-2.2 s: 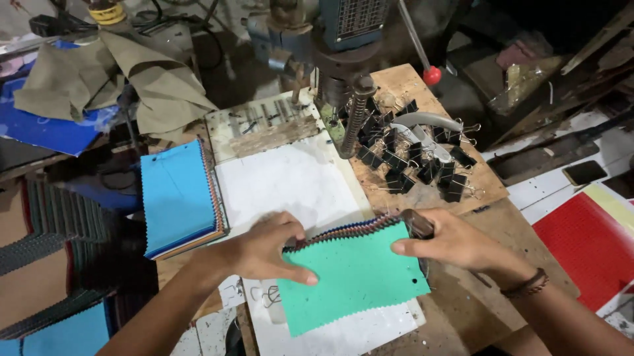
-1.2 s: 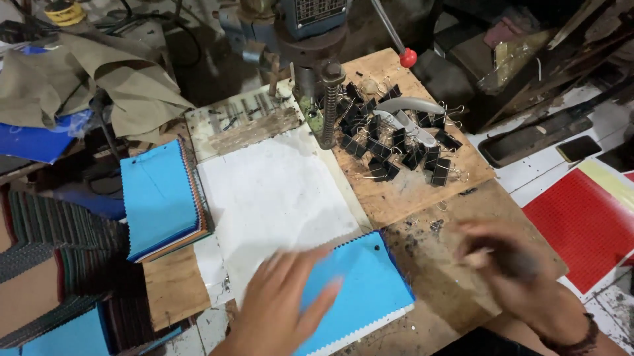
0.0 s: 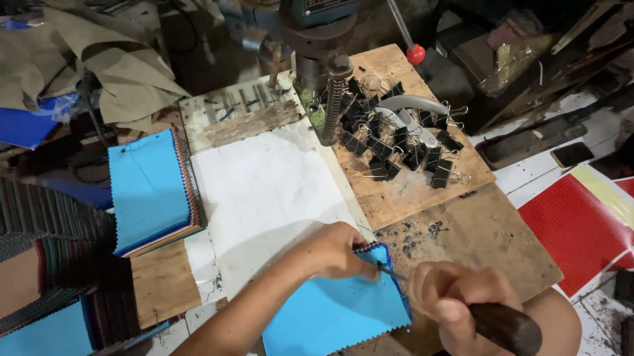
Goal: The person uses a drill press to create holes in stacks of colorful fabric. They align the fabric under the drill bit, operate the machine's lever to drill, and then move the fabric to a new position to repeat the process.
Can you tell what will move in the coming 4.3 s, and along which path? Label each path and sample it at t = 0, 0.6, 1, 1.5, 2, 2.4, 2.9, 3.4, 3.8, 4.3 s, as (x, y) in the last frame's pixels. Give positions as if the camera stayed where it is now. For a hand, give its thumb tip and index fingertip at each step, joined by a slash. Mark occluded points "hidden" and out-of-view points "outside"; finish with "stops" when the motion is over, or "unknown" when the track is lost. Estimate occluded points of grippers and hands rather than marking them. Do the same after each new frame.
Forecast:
fabric swatch stack with green and blue faces: (337, 305) (334, 308) (336, 307) (341, 304) (358, 305) (355, 304) (357, 303) (355, 307) (360, 307) (321, 300)
brown-handled screwdriver: (466, 310) (438, 307) (468, 274) (449, 249) (438, 262) (405, 259) (398, 261) (403, 309) (405, 289) (406, 297)
left hand: (381, 277)/(356, 268) (382, 273)/(352, 260) (380, 272)/(362, 266) (377, 272)/(352, 260) (374, 276)/(368, 248) (373, 276)/(368, 244) (374, 276)/(362, 251) (360, 288)/(371, 251) (365, 281)/(364, 272) (373, 293)/(370, 275)
right hand: (441, 305)/(452, 310) (423, 308)/(441, 316) (456, 274)/(460, 287) (417, 268)/(411, 268) (413, 267)/(415, 256) (384, 263)/(386, 255) (379, 267)/(386, 252) (390, 298)/(381, 273) (395, 295)/(392, 260) (398, 301)/(389, 279)

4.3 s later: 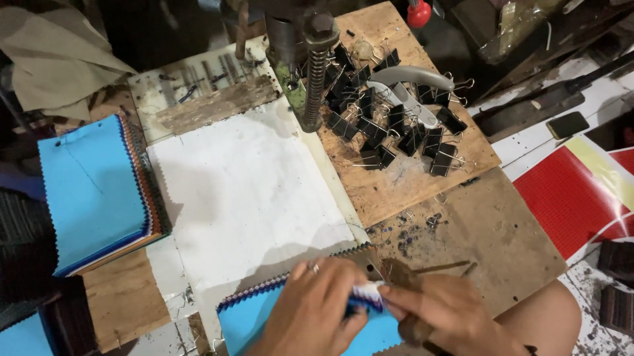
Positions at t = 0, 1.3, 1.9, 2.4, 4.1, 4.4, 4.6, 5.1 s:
fabric swatch stack with green and blue faces: (307, 316) (338, 320) (345, 314) (337, 323) (359, 319) (356, 314) (358, 326) (354, 335)
brown-handled screwdriver: (404, 311) (415, 315) (474, 289) (465, 316) (434, 317) (457, 282) (468, 265) (441, 310)
left hand: (367, 304)/(363, 283) (366, 262)/(371, 255) (370, 264)/(370, 260) (371, 256)/(364, 267) (387, 263)/(385, 263) (388, 267)/(387, 260) (390, 268)/(384, 273) (389, 278)/(394, 256)
right hand: (396, 314)/(385, 291) outside (584, 288)/(478, 301) (534, 322)/(432, 314) outside/(497, 346) unknown

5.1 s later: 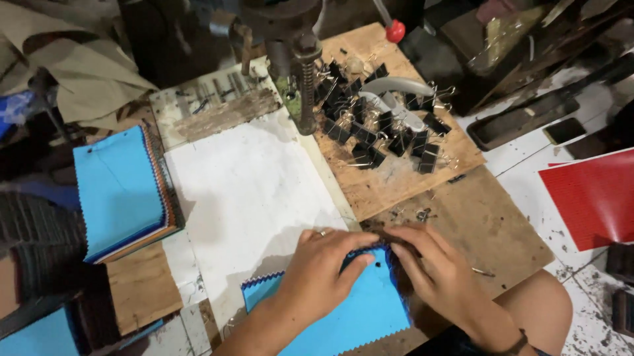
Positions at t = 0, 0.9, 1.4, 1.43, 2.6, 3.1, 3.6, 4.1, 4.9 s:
fabric swatch stack with green and blue faces: (342, 309) (326, 299) (294, 280) (294, 281) (308, 299) (293, 275) (283, 250) (284, 282) (293, 311)
left hand: (372, 257)/(378, 241) outside/(265, 338) (231, 310)/(208, 290) (233, 298)/(208, 294) outside/(237, 291) (239, 294)/(223, 258) (234, 256)/(197, 256) (233, 348)/(241, 342) (282, 332)/(254, 285)
right hand: (396, 251)/(388, 229) (408, 351)/(394, 297) (370, 294)/(357, 260) (371, 289)/(360, 251) (361, 298)/(342, 253) (348, 257)/(337, 217) (330, 223)/(328, 193) (369, 274)/(343, 276) (356, 323)/(338, 303)

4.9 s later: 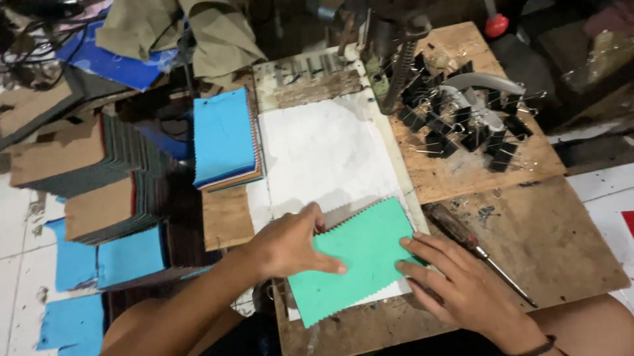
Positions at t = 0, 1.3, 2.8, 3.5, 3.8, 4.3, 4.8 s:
fabric swatch stack with green and blue faces: (355, 260) (339, 171) (334, 111) (335, 110) (334, 109) (324, 112) (324, 114)
left hand: (345, 273)/(322, 234) (301, 225)/(302, 202) (302, 151)/(296, 127) (300, 145)/(298, 133) (299, 148)/(296, 134) (365, 94)/(358, 77) (370, 95)/(362, 82)
right hand: (409, 287)/(396, 263) (396, 194)/(395, 175) (391, 134)/(398, 116) stops

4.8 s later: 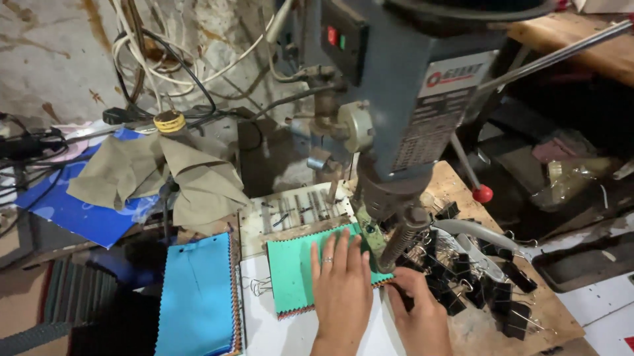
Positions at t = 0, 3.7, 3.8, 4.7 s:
fabric swatch stack with green and blue faces: (317, 269) (329, 274) (327, 275) (323, 273)
drill press lever with red knobs: (466, 124) hidden (488, 100) (466, 147)

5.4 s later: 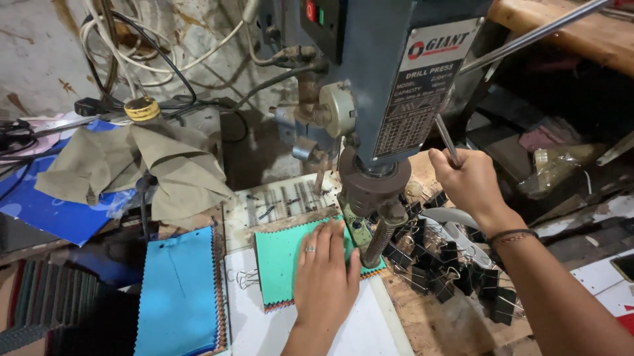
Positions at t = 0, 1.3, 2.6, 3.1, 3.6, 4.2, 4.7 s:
fabric swatch stack with green and blue faces: (309, 260) (315, 272) (313, 264) (308, 267) (300, 267) (304, 268) (306, 265)
drill press lever with red knobs: (446, 136) (494, 76) (486, 85) (483, 91) (490, 95) (485, 100) (485, 102)
left hand: (357, 251)/(341, 224) (602, 133)/(611, 31) (362, 267)/(337, 235) (360, 268)/(330, 239) stops
right hand: (430, 152)/(459, 182) (627, 86)/(614, 19) (508, 42)/(529, 93) (514, 54)/(526, 108) (521, 62)/(532, 116) (511, 80)/(529, 126) (518, 81)/(527, 124)

